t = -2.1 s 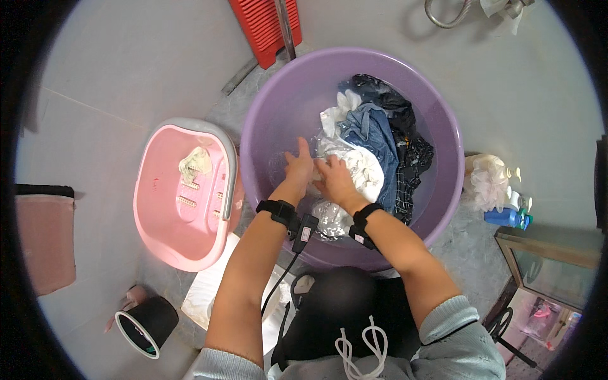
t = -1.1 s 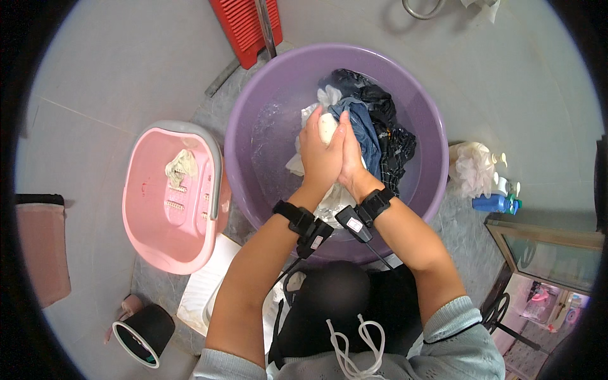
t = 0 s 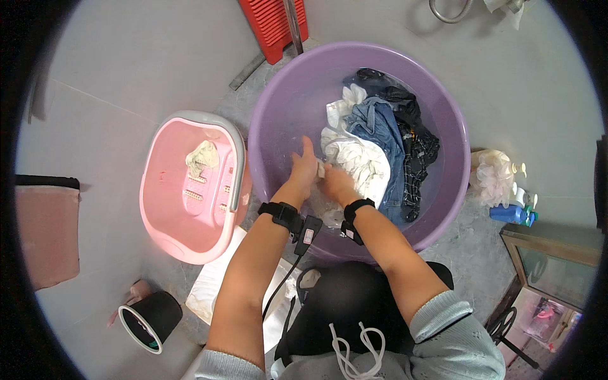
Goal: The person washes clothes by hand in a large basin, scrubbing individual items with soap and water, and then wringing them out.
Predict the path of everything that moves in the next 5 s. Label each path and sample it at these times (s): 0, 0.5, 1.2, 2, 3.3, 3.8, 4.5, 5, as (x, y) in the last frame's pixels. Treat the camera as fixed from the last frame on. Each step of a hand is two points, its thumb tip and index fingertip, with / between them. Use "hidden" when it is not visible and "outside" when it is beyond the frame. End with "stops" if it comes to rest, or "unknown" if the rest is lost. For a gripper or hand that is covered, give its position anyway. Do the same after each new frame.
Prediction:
cream dotted bra: (320, 173) (362, 127) (382, 128) (387, 95) (378, 135) (358, 156) (366, 151) (370, 166)
left hand: (304, 136)/(299, 155) (364, 151)/(324, 105) (382, 136)/(348, 99) (383, 151)/(374, 124) (371, 164)/(367, 145) (357, 144)/(361, 133) (373, 156)/(350, 125) (369, 147)/(362, 118)
right hand: (323, 182)/(327, 170) (381, 123)/(372, 105) (400, 118)/(384, 113) (425, 85)/(402, 75) (388, 131)/(377, 123) (362, 151)/(360, 148) (364, 144)/(363, 148) (371, 147)/(350, 163)

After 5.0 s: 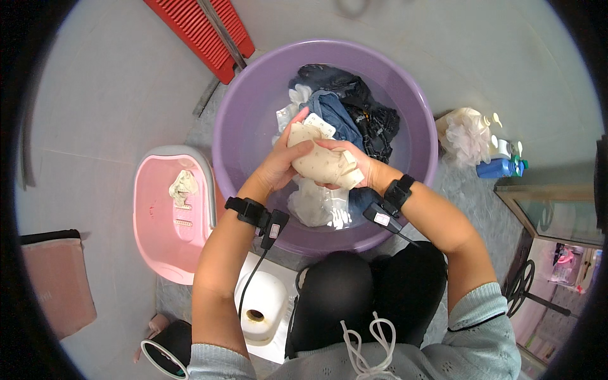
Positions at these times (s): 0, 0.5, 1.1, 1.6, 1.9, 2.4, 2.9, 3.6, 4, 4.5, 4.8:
cream dotted bra: (322, 158) (327, 160) (307, 143) (301, 133) (296, 147) (295, 149) (301, 178) (192, 168) (191, 193) stops
small black garment: hidden hidden hidden hidden hidden hidden hidden hidden (382, 140) (372, 164) (373, 154)
white patterned garment with gray trim: (318, 201) (318, 201) (318, 201) (318, 201) (318, 201) (318, 201) (318, 201) (318, 201) (318, 201) (309, 161) (304, 157)
left hand: (311, 140)/(305, 114) (325, 131)/(306, 132) (314, 125)/(305, 127) (305, 128)/(293, 122) (304, 140)/(293, 137) (282, 129)/(280, 133) (302, 152)/(311, 153) (173, 185)/(176, 187) (315, 157)/(315, 150) (325, 187)/(332, 170) (339, 156)/(338, 138)
right hand: (319, 139)/(304, 159) (336, 125)/(309, 153) (308, 170)/(318, 140) (308, 157)/(314, 123) (305, 116)/(287, 128) (296, 127)/(294, 131) (296, 155)/(305, 151) (216, 146)/(233, 122) (372, 129)/(379, 129) (374, 164)/(375, 163) (370, 132)/(374, 132)

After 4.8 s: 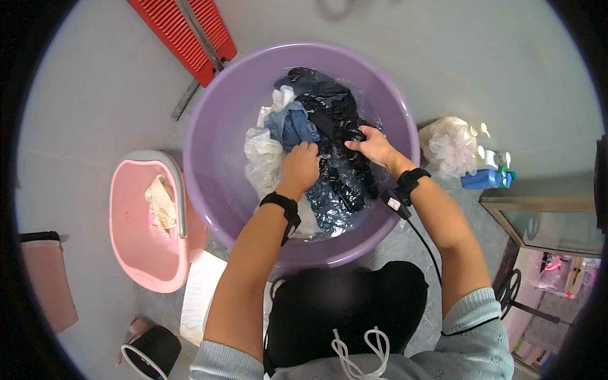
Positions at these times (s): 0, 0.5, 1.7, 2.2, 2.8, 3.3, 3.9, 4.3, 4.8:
small black garment: (350, 163) (336, 190) (342, 174) (342, 145) (328, 155) (332, 174) (331, 130) (329, 153) (332, 171)
left hand: (314, 165)/(314, 146) (313, 183)/(319, 171) (330, 185)/(335, 178) (344, 121)/(349, 130) (320, 128)/(313, 146) (318, 185)/(328, 172) (353, 119)/(337, 131) (333, 128)/(325, 147) (319, 188)/(320, 177)
right hand: (347, 141)/(351, 141) (346, 185)/(345, 182) (351, 174)/(348, 163) (351, 130)/(339, 140) (329, 133)/(324, 142) (340, 173)/(337, 163) (332, 130)/(320, 133) (329, 132)/(317, 142) (338, 163)/(345, 159)

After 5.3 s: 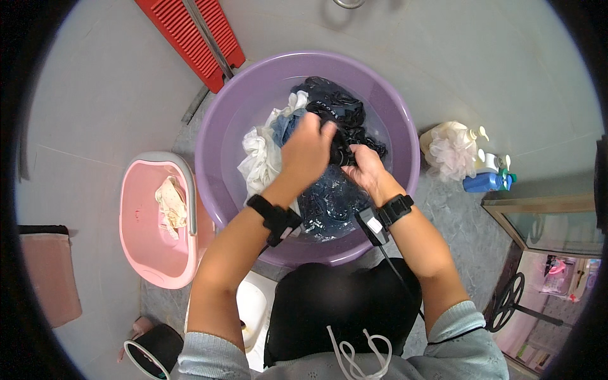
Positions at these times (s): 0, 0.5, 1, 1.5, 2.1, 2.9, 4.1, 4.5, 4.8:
small black garment: (339, 145) (326, 158) (331, 141) (319, 150) (180, 162) (161, 216) stops
white patterned garment with gray trim: (261, 161) (261, 161) (261, 161) (261, 161) (257, 189) (296, 193) (311, 196) (320, 196) (313, 198)
left hand: (338, 132)/(320, 126) (333, 142)/(328, 139) (349, 129)/(347, 129) (317, 135)/(320, 152) (182, 151)/(173, 157) (275, 183)/(266, 179) (289, 238)/(291, 227) (285, 228)/(283, 219) (260, 176)/(265, 166)
right hand: (349, 144)/(340, 142) (331, 136)/(316, 147) (315, 168)/(313, 160) (326, 182)/(332, 177) (269, 182)/(273, 154) (326, 185)/(320, 180) (360, 208)/(356, 203) (362, 212)/(364, 195) (342, 192)/(365, 170)

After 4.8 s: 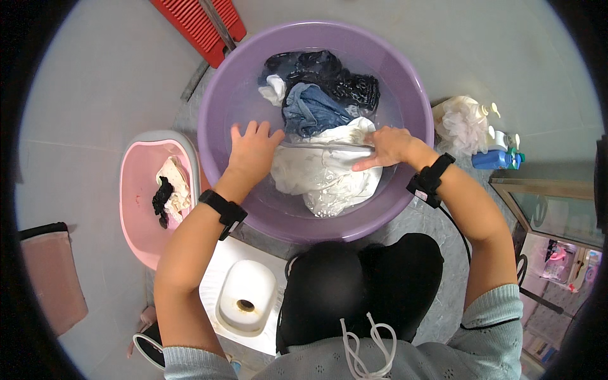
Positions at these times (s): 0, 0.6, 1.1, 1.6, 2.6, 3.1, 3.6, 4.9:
white patterned garment with gray trim: (328, 169) (337, 175) (332, 173) (328, 180) (319, 185) (269, 156) (270, 139) (291, 171)
left hand: (264, 150)/(270, 139) (275, 147)/(280, 137) (316, 191)/(315, 179) (296, 209)/(284, 203) (245, 175)/(235, 157) (191, 99)/(193, 95) (239, 97)/(231, 91) (289, 186)/(288, 179)
right hand: (354, 164)/(375, 141) (356, 175)/(358, 172) (343, 161)/(344, 161) (340, 147)/(341, 143) (375, 144)/(379, 130) (345, 74)/(363, 66) (342, 111)/(351, 97) (332, 193)/(323, 187)

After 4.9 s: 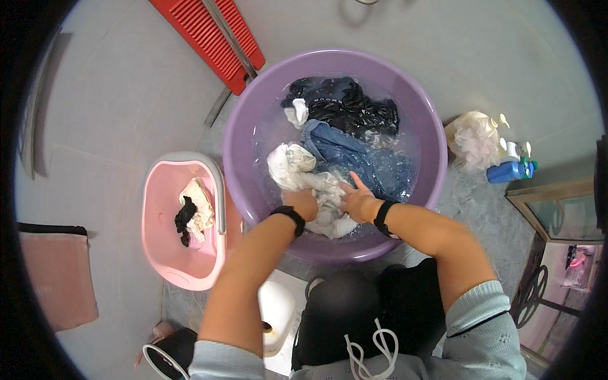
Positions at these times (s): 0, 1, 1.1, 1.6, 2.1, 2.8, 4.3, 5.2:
white patterned garment with gray trim: (315, 190) (327, 201) (326, 197) (336, 197) (376, 97) (340, 154) (322, 85) (346, 154)
left hand: (312, 209)/(310, 202) (314, 184)/(308, 171) (305, 181)/(296, 170) (309, 201)/(296, 166) (386, 144)/(354, 108) (313, 153)/(309, 91) (336, 55)/(315, 60) unknown
right hand: (353, 215)/(345, 210) (331, 193)/(313, 183) (338, 206)/(319, 199) (345, 169)/(337, 165) outside (387, 136)/(376, 136) (298, 103)/(314, 129) (378, 148)/(335, 168)

